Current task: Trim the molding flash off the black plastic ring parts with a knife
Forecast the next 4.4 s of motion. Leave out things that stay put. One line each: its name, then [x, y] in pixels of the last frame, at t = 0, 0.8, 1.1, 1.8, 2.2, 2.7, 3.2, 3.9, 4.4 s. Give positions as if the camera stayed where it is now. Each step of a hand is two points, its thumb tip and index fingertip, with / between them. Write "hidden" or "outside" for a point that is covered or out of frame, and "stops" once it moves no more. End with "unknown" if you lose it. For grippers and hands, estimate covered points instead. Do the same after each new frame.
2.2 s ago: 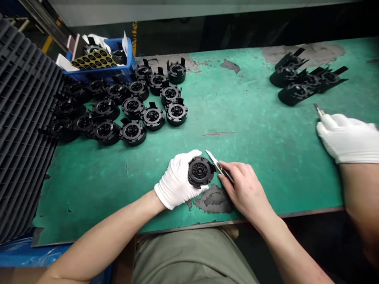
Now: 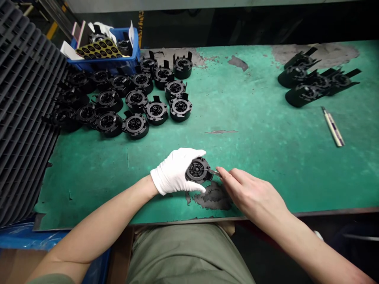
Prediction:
slim trimming knife: [220, 174] [219, 173] [229, 181] [214, 176] [214, 175] [215, 172] [232, 176] [220, 177] [219, 177]
left hand: [206, 196]/[205, 153] [204, 194]/[205, 153] [207, 189]/[191, 152] [210, 188]/[196, 156] [209, 186]/[197, 157] [208, 185]/[197, 156] [196, 191]/[207, 155] [203, 198]/[208, 158] [202, 198]/[209, 159]
right hand: [232, 180]/[220, 170] [227, 177]/[219, 171] [231, 187]/[223, 176] [222, 181]/[216, 175] [224, 178]/[217, 176] [224, 176]/[218, 175] [236, 184]/[226, 172] [229, 181]/[220, 175] [233, 179]/[219, 173]

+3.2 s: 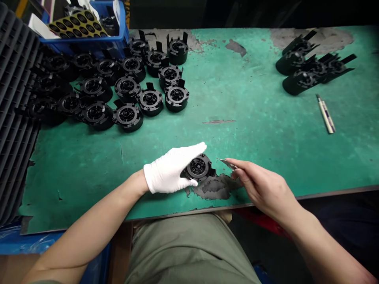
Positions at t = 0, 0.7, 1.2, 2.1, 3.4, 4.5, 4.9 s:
slim trimming knife: [232, 166] [220, 168] [219, 168] [222, 166] [221, 170] [225, 173] [249, 160]
left hand: [196, 183]/[207, 145] [203, 189]/[208, 149] [202, 189]/[209, 149] [204, 191]/[209, 150] [205, 191]/[210, 152] [208, 189]/[210, 155] [210, 188]/[210, 158]
right hand: [237, 174]/[227, 162] [229, 172]/[220, 165] [233, 169]/[219, 164] [229, 165]/[220, 160] [233, 169]/[218, 165] [227, 175]/[213, 177] [241, 165]/[221, 158]

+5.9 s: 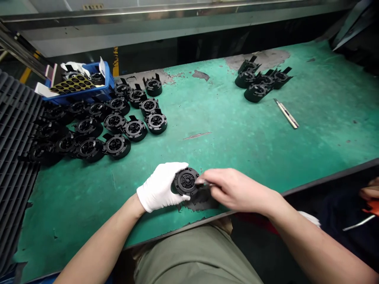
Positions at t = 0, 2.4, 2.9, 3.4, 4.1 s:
black plastic ring part: [187, 181] hidden hidden [179, 171] [194, 169]
slim trimming knife: [210, 185] [287, 121] [199, 163] [212, 157] [221, 176]
right hand: [214, 182]/[200, 182] [277, 138]/[241, 131] [201, 169]/[195, 158] [222, 162]/[216, 156] [228, 183]/[218, 170]

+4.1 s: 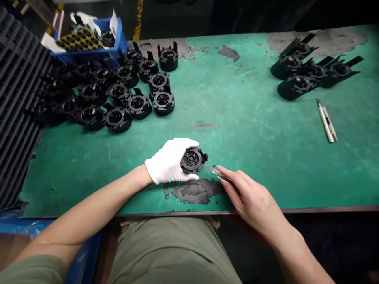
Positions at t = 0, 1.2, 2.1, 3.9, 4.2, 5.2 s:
slim trimming knife: [220, 174] [215, 170] [215, 171] [209, 172] [205, 170] [211, 169]
left hand: [199, 181]/[198, 145] [198, 181]/[196, 150] [196, 181]/[196, 150] [221, 184]/[232, 187] unknown
right hand: [226, 184]/[218, 168] [225, 180]/[214, 163] [223, 180]/[215, 165] [217, 184]/[215, 179] [215, 182]/[213, 173] [220, 177]/[212, 165]

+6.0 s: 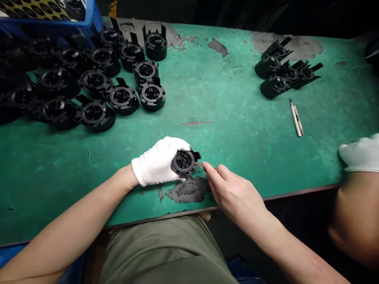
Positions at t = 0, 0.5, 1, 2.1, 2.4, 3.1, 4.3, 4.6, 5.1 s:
slim trimming knife: [204, 167] [205, 168] [203, 166] [211, 181] [205, 177] [205, 178] [208, 173] stops
left hand: [185, 176]/[189, 150] [186, 177]/[189, 151] [184, 179]/[187, 152] [193, 189]/[195, 149] [193, 185]/[195, 149] stops
right hand: [214, 177]/[206, 164] [217, 177]/[206, 164] [219, 179]/[205, 164] [212, 185]/[206, 172] [210, 183]/[204, 170] [209, 184]/[204, 172] [212, 178]/[208, 169] stops

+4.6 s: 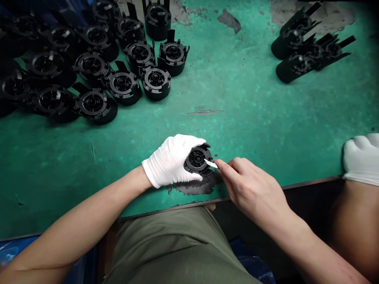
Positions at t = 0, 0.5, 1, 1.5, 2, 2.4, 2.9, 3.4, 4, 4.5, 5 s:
black plastic ring part: [197, 159] [198, 159] [197, 159] [194, 158] [197, 162] [196, 163] [196, 164] [196, 164] [195, 163] [186, 168] [176, 174]
slim trimming knife: [217, 166] [217, 166] [217, 166] [214, 166] [228, 161] [217, 166] [216, 164] [226, 156] [227, 164] [211, 167] [193, 171]
left hand: [203, 179]/[205, 143] [203, 179]/[206, 143] [202, 179]/[205, 143] [201, 178]/[205, 144] [195, 181]/[210, 149] [194, 183]/[208, 150] [196, 182]/[207, 151] [197, 183]/[207, 152] [194, 183]/[205, 146] unknown
right hand: [223, 170]/[217, 163] [225, 170]/[218, 163] [225, 170]/[218, 163] [227, 171]/[218, 163] [230, 172]/[223, 161] [225, 169]/[215, 161] [230, 168]/[216, 161] [230, 162]/[220, 160] [234, 166]/[217, 155] [201, 166]/[192, 155] [196, 171]/[180, 159]

